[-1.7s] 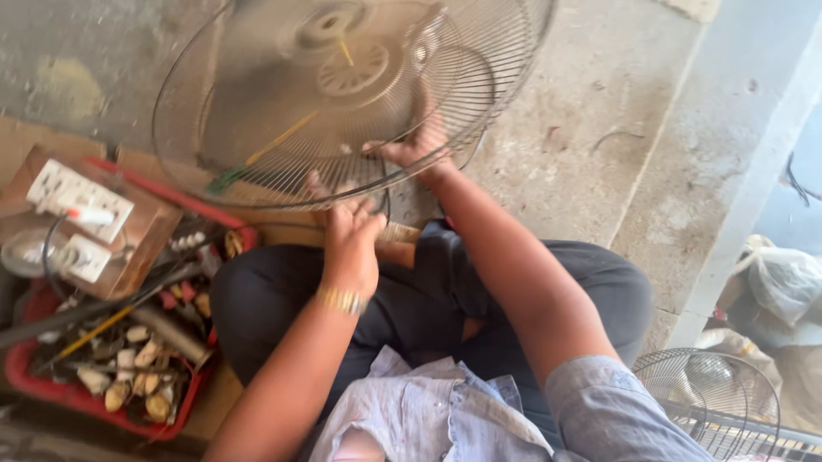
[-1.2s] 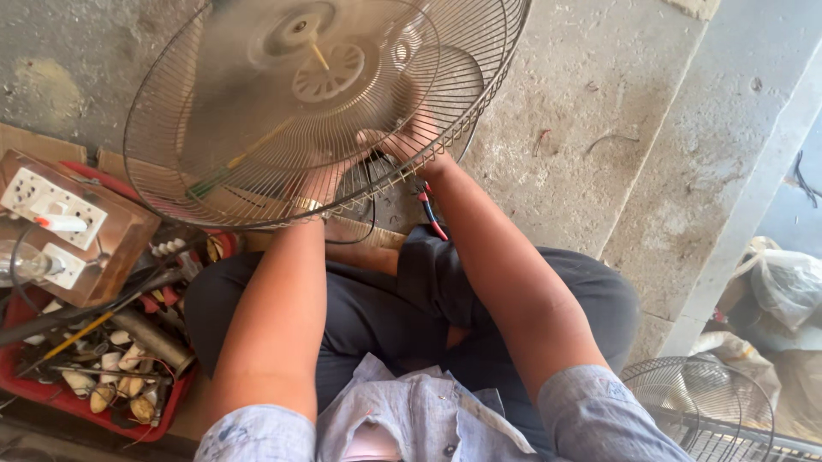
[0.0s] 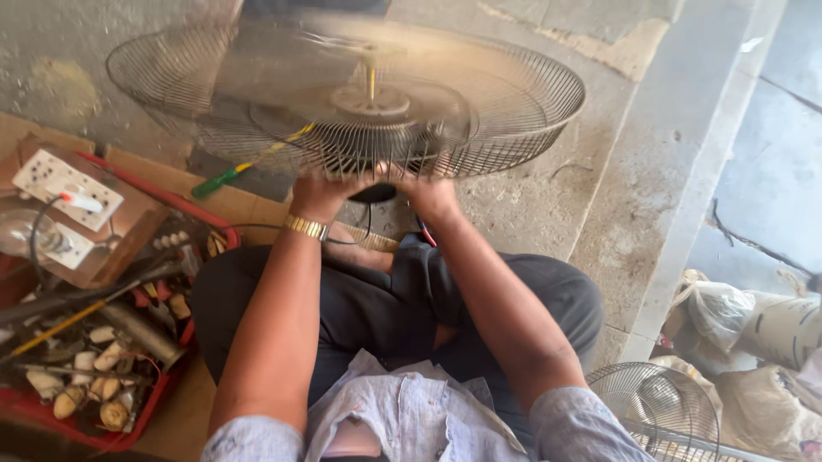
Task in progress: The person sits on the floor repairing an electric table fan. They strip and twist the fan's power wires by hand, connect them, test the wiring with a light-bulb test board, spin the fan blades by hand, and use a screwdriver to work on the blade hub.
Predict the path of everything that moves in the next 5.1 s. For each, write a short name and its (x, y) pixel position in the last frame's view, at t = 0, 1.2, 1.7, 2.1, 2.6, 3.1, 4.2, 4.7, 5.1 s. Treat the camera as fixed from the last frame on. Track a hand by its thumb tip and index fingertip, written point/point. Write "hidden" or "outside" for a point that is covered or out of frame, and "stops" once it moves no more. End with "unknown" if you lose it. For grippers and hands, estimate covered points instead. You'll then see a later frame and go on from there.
table fan with wire guard: (369, 105) (385, 139) (372, 137) (383, 137) (396, 138) (400, 147) (393, 136) (440, 118) (471, 106)
left hand: (384, 179)/(367, 143) (382, 219)/(368, 180) (373, 220)/(349, 174) (348, 182)/(396, 175) (330, 185)/(370, 151) (388, 204)/(397, 167) (412, 181)/(364, 152) (410, 158)/(390, 141) unknown
right hand: (378, 169)/(399, 137) (404, 210)/(456, 183) (397, 211)/(446, 168) (411, 208)/(431, 151) (428, 193)/(450, 153) (417, 206)/(435, 164) (393, 186)/(398, 162) (433, 153)/(433, 123) (458, 169)/(442, 133)

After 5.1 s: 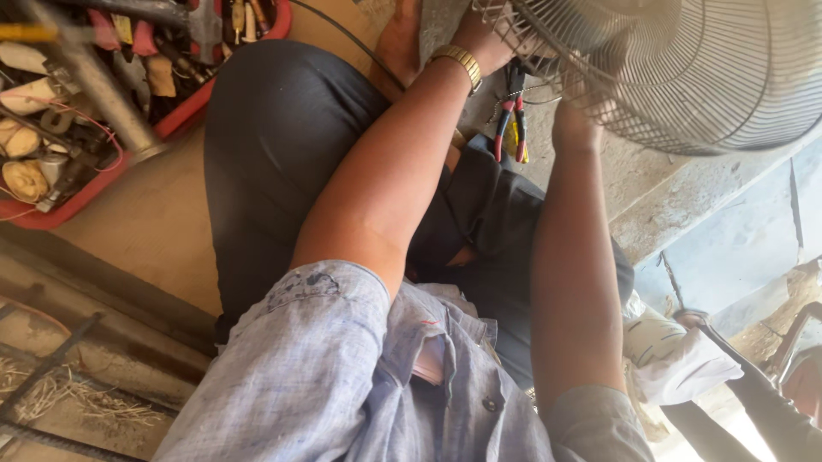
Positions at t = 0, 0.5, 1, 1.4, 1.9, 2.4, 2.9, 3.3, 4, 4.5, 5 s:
table fan with wire guard: (642, 19) outside outside outside outside outside stops
right hand: (568, 87)/(581, 31) (563, 33)/(609, 16) (555, 42)/(625, 24) (556, 48)/(619, 22) (572, 52)/(604, 30) (815, 153)/(779, 85) (811, 157)/(787, 67) (806, 156)/(781, 69) (806, 158)/(784, 68) (805, 158)/(780, 70) (798, 143)/(779, 74)

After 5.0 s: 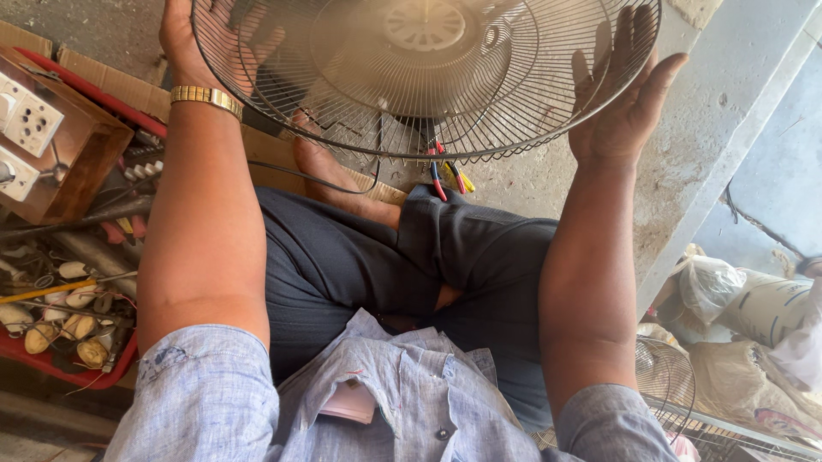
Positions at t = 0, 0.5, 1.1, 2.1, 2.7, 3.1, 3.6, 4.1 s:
table fan with wire guard: (425, 26) (423, 28) (447, 59) (471, 77) (478, 69) (463, 87) (494, 72) (484, 65)
left hand: outside outside (212, 17)/(223, 1) (352, 162)/(326, 128) (441, 210)/(420, 178) (408, 222)/(395, 187) (266, 62)/(271, 49) (349, 51)/(352, 55)
right hand: (680, 68)/(640, 18) (658, 66)/(640, 9) (694, 88)/(635, 46) (680, 196)/(616, 155) (612, 220)/(592, 166) (560, 225)/(573, 196) (615, 233)/(594, 191) (619, 233)/(586, 185)

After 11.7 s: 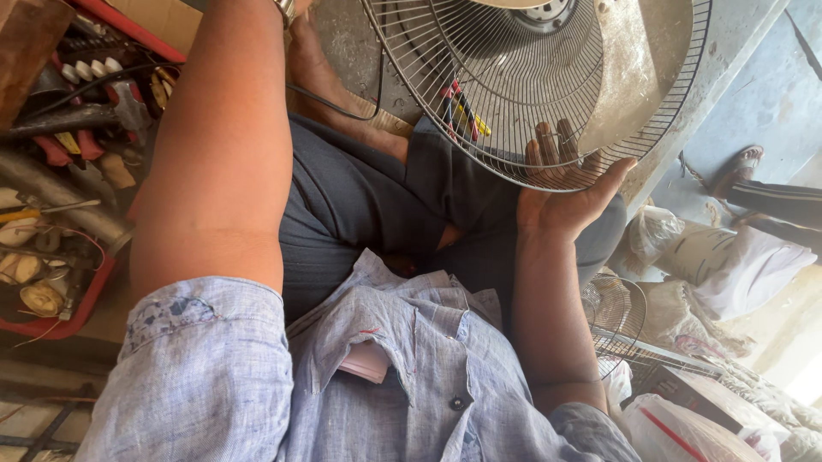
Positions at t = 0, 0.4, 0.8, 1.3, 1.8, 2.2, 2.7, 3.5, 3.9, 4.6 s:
table fan with wire guard: (539, 26) (515, 13) outside outside outside stops
short screwdriver with translucent yellow handle: (475, 123) (475, 123) (475, 123) (475, 123) (477, 105) (483, 145) (446, 97) outside (385, 113) (417, 100)
long thin yellow-sleeved screwdriver: (19, 214) (19, 214) (19, 214) (19, 214) (19, 214) (19, 214) (19, 214) (19, 214) (19, 214) outside
right hand: (634, 168)/(596, 126) (609, 157)/(587, 121) (642, 49)/(623, 14) (493, 108)/(502, 106) (478, 119)/(484, 116) (493, 148)/(493, 140) (466, 93)/(463, 84) outside (711, 11)/(705, 10) outside

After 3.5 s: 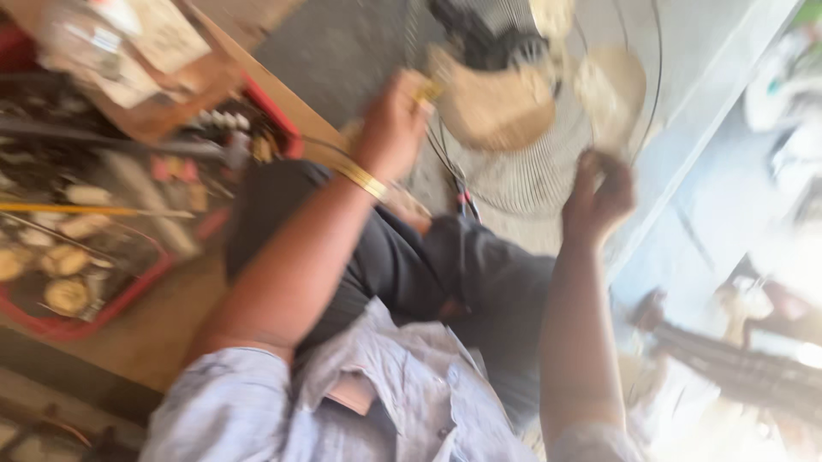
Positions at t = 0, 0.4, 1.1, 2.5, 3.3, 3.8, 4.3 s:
table fan with wire guard: (529, 64) (529, 64) (529, 64) (517, 122) (509, 121) stops
short screwdriver with translucent yellow handle: (426, 92) (420, 206) (445, 202) stops
long thin yellow-sleeved screwdriver: (58, 208) (58, 208) (25, 198) (358, 126) stops
left hand: (422, 108)/(421, 94) (416, 205)/(418, 202) (139, 176)/(153, 175) (397, 131)/(393, 121) stops
right hand: (589, 157)/(596, 158) (638, 189)/(634, 188) (616, 161)/(618, 158) (584, 130)/(610, 120) (559, 162)/(601, 150) (579, 156)/(612, 152) (571, 155)/(619, 145)

